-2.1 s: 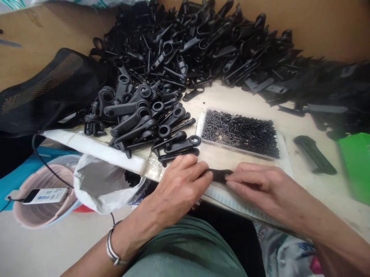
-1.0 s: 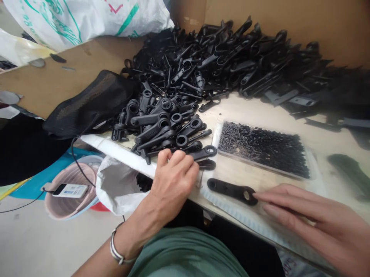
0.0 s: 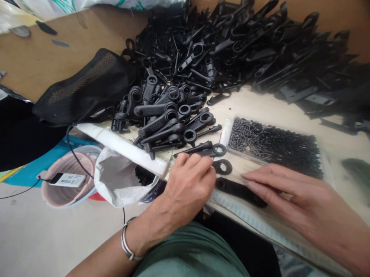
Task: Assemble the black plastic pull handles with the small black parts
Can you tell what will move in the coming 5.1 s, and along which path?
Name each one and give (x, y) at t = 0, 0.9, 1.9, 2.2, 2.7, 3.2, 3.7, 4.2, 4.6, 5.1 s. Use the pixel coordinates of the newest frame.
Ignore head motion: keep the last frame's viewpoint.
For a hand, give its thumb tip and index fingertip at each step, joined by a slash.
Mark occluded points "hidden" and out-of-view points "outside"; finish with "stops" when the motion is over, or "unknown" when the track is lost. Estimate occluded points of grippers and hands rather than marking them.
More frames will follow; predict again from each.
small black pin: hidden hidden hidden (302, 148) (307, 171) (298, 176) (302, 183) (335, 191) (332, 193) (337, 201)
tiny metal spring: hidden hidden (298, 151) (292, 151) (310, 172) (300, 178) (307, 181) (314, 185) (320, 190) (319, 193)
left hand: (212, 172)/(211, 176) (240, 169)/(246, 180) (302, 154)/(300, 153) (304, 157)/(293, 147) (339, 182)/(305, 160) (310, 185)/(304, 175) (321, 191)/(311, 181) (337, 196)/(311, 181) (350, 204)/(320, 187) (348, 205)/(315, 187)
right hand: (256, 182)/(242, 183) (278, 147)/(274, 155) (297, 152)/(288, 157) (307, 149)/(298, 152) (304, 175)/(310, 171) (300, 180)/(302, 180) (301, 190)/(309, 185) (338, 194)/(324, 187) (332, 195)/(329, 184) (335, 202)/(331, 195)

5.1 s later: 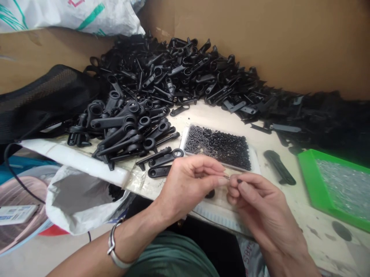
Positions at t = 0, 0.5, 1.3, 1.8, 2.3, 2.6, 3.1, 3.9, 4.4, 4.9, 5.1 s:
small black pin: (239, 182) (242, 181) (238, 181) (238, 185) (234, 183) (234, 184) (233, 184) (232, 185) (232, 185) stops
left hand: (239, 183)/(226, 174) (239, 188)/(226, 174) (239, 186)/(226, 175) (248, 188)/(232, 178) (247, 192)/(229, 177) (245, 192)/(228, 177) (244, 192)/(227, 179) (247, 191)/(227, 179) (245, 191)/(227, 179) (243, 191)/(227, 179) (237, 187)/(227, 179)
right hand: (237, 183)/(238, 178) (239, 183)/(239, 177) (240, 183)/(238, 178) (241, 181)/(236, 179) (235, 182)/(234, 181) (236, 185)/(236, 184) (234, 184)/(234, 184) (234, 184)/(234, 184) (231, 184)/(234, 184) stops

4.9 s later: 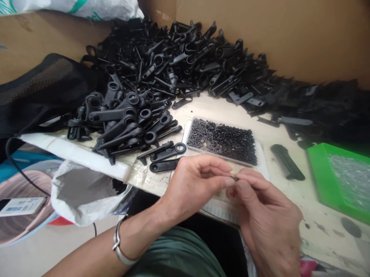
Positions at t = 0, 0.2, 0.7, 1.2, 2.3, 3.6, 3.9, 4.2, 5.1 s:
small black pin: (236, 178) (236, 177) (236, 178) (234, 180) (221, 189) hidden hidden hidden hidden
left hand: (251, 187)/(233, 174) (245, 183)/(233, 174) (227, 179)/(234, 192) (225, 183)/(233, 183) (197, 190)/(201, 182) (197, 194)/(202, 191) (195, 193)/(202, 192) (195, 193)/(201, 191) (191, 189)/(194, 182)
right hand: (235, 181)/(238, 179) (235, 179)/(238, 178) (239, 179)/(237, 178) (235, 183)/(235, 181) (227, 194)/(225, 199) (214, 192)/(215, 202) (212, 192)/(213, 199) (214, 197)/(213, 191) (233, 189)/(228, 185)

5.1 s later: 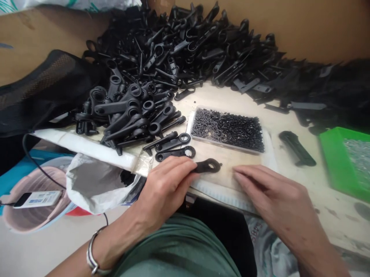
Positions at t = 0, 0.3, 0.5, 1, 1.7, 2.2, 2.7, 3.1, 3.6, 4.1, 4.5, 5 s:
black plastic pull handle with ring end: (201, 167) (201, 170) (201, 167) (203, 159) (203, 159) (203, 159) (203, 159) (203, 159) (203, 159) (203, 159) (196, 167) (210, 174)
left hand: (196, 176)/(199, 169) (198, 175)/(201, 170) (204, 173)/(212, 174) (210, 167)/(212, 180) (263, 192)/(247, 181) (264, 191)/(245, 184) (267, 201)/(250, 187) (265, 198)/(247, 189) (261, 202)/(247, 188) (243, 191)/(246, 187) (189, 182)/(198, 171) (201, 181)/(210, 177)
right hand: (238, 175)/(233, 172) (222, 167)/(217, 167) (226, 168)/(222, 168) (241, 176)/(239, 172) (254, 184)/(249, 178) (254, 190)/(251, 185) (243, 193)/(249, 188) (242, 190)/(247, 184) (249, 190)/(245, 187) (246, 189)/(244, 185) (242, 186)/(239, 188) (234, 185)/(230, 186)

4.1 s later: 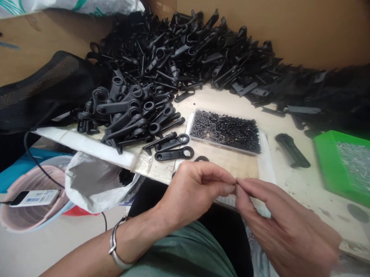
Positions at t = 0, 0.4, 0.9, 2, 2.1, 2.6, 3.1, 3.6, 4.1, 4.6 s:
black plastic pull handle with ring end: (201, 159) (195, 166) (208, 173) (209, 172) (209, 171) (210, 170) (212, 171) (211, 172) (206, 171) (219, 169)
left hand: (239, 189)/(242, 185) (187, 181)/(196, 170) (199, 180)/(208, 176) (203, 178)/(209, 174) (203, 178)/(208, 173) (201, 177)/(206, 176) (197, 177)/(206, 179) (197, 177)/(203, 186) (200, 178)/(203, 180) (211, 182)/(215, 185)
right hand: (243, 188)/(240, 184) (238, 185)/(235, 187) (231, 184)/(227, 185) (217, 181)/(214, 179) (219, 178)/(216, 179) (217, 170)/(220, 184) (219, 174)/(220, 187) (220, 173)/(221, 181) (215, 170)/(223, 178) (226, 169)/(234, 152)

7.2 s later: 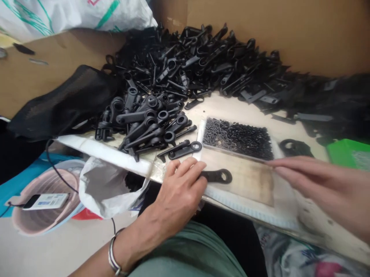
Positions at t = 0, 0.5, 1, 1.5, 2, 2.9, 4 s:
small black pin: hidden hidden hidden hidden hidden (249, 142) (237, 141)
tiny metal spring: hidden hidden hidden hidden (231, 133) (243, 142) (235, 141)
left hand: (198, 179)/(202, 184) (204, 184)/(209, 187) (197, 154)/(200, 164) (227, 133)/(230, 144) (228, 135)/(231, 136) (246, 145)/(241, 140) (237, 144)/(236, 140)

